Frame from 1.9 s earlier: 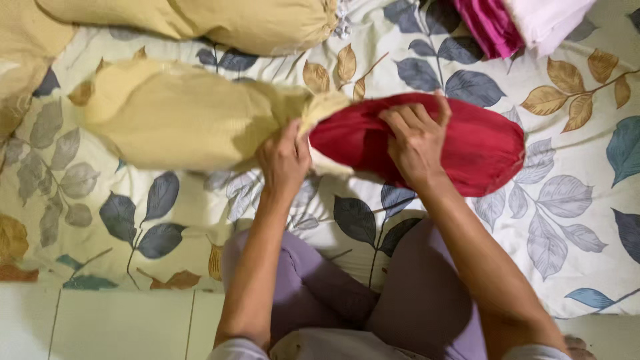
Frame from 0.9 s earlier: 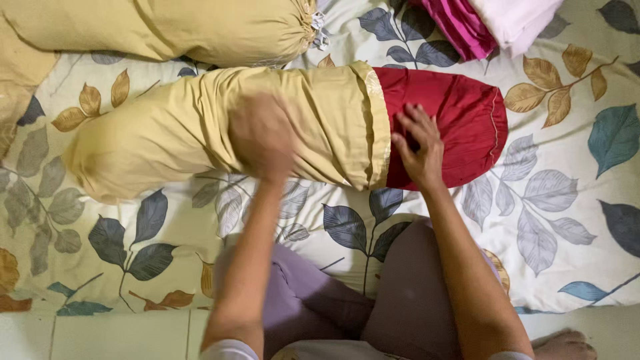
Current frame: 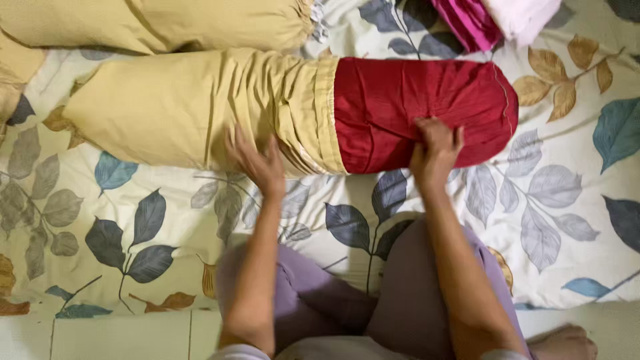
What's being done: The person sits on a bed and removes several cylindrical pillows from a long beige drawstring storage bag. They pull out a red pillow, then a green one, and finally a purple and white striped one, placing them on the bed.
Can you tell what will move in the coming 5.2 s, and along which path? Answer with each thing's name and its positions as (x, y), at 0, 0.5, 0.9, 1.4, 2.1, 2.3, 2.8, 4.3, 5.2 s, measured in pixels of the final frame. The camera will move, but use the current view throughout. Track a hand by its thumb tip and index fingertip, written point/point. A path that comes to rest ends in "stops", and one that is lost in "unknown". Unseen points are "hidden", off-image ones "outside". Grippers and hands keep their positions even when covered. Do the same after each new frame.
red bolster pillow: (405, 112) (405, 113) (422, 110) (409, 121) (409, 115) (410, 116) (405, 112) (427, 117) (427, 105)
yellow leaf-print bolster cover: (205, 110) (207, 108) (222, 153) (221, 158) (210, 137) (206, 136) (214, 127) (205, 178) (174, 176)
left hand: (273, 137)/(242, 131) (236, 163)/(235, 167) (162, 158)/(144, 155) (212, 169)/(218, 169) (252, 150)/(239, 141) (226, 129)/(230, 122) (247, 171)/(236, 176) (93, 190)/(96, 192) (107, 219)/(98, 217)
right hand: (418, 130)/(414, 119) (370, 141)/(361, 139) (405, 106)/(402, 97) (382, 139)/(373, 135) (341, 132)/(348, 103) (352, 118)/(352, 115) (353, 166)/(334, 151) (433, 69)/(428, 65) (422, 112)/(416, 112)

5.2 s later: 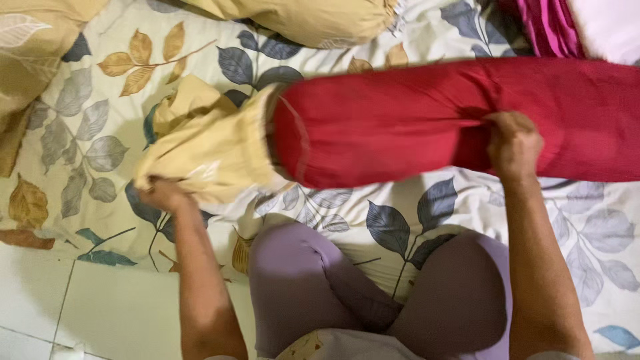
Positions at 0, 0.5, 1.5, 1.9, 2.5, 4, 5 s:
red bolster pillow: (490, 120) (466, 119) (466, 119) (466, 119) (513, 120) (563, 154) (563, 154)
yellow leaf-print bolster cover: (210, 142) (225, 136) (133, 313) (138, 306) stops
bolster in yellow drawstring cover: (285, 14) (285, 14) (285, 14) (285, 14) outside (267, 92) (272, 88)
left hand: (151, 172)/(142, 168) (244, 174)/(233, 165) (175, 298)/(153, 297) (250, 175)/(222, 156) (361, 100)/(353, 86) (337, 204)/(331, 197) (354, 199)/(353, 196)
right hand: (496, 126)/(488, 125) (297, 206)/(302, 151) (200, 302)/(172, 277) (304, 99)/(308, 69) (303, 31)/(318, 14) (354, 196)/(352, 192) (351, 206)/(353, 197)

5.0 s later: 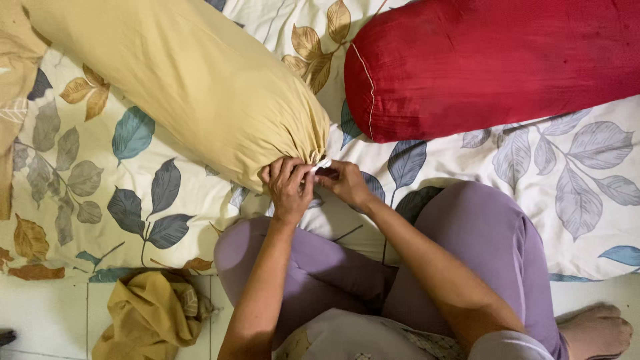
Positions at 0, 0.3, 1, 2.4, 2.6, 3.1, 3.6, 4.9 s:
bolster in yellow drawstring cover: (180, 72) (183, 77) (186, 82) (186, 86) (187, 88) (194, 94) (198, 95) (192, 97)
left hand: (313, 171)/(310, 168) (320, 185)/(320, 183) (311, 170)/(311, 165) (318, 175)/(315, 168) (321, 173)/(318, 168) stops
right hand: (318, 179)/(319, 170) (323, 188)/(323, 188) (355, 166)/(347, 154) (327, 170)/(326, 163) (332, 169)/(330, 162) (339, 164)/(335, 158) (334, 176)/(329, 169) (344, 169)/(342, 166)

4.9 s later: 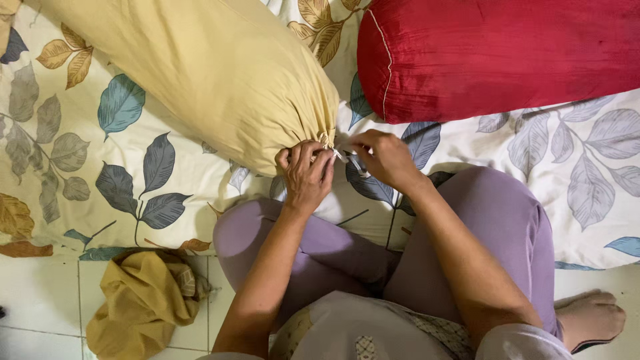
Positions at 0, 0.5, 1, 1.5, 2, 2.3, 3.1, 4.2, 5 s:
left hand: (332, 158)/(330, 152) (329, 161)/(328, 153) (329, 158)/(329, 152) (328, 157)/(326, 152) (328, 156)/(327, 151) (335, 160)/(333, 151) (336, 170)/(332, 161) (327, 175)/(327, 161) (333, 162)/(331, 158)
right hand: (355, 150)/(353, 146) (342, 157)/(340, 152) (346, 151)/(344, 144) (356, 144)/(354, 137) (342, 155)/(340, 147) (363, 171)/(363, 167) (336, 153)/(333, 159) (376, 125)/(373, 130) (345, 167)/(338, 157)

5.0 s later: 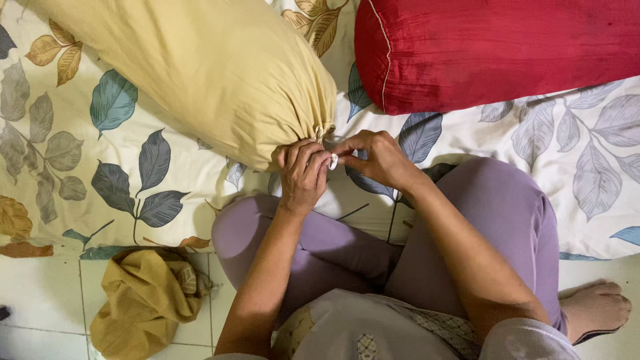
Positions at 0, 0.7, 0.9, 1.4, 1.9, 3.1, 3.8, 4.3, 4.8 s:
right hand: (341, 163)/(334, 152) (335, 155)/(334, 149) (344, 154)/(342, 146) (336, 152)/(336, 146) (336, 152)/(331, 147) (333, 148)/(331, 141) (338, 149)/(336, 142) (341, 147)/(343, 140) (339, 159)/(337, 152)

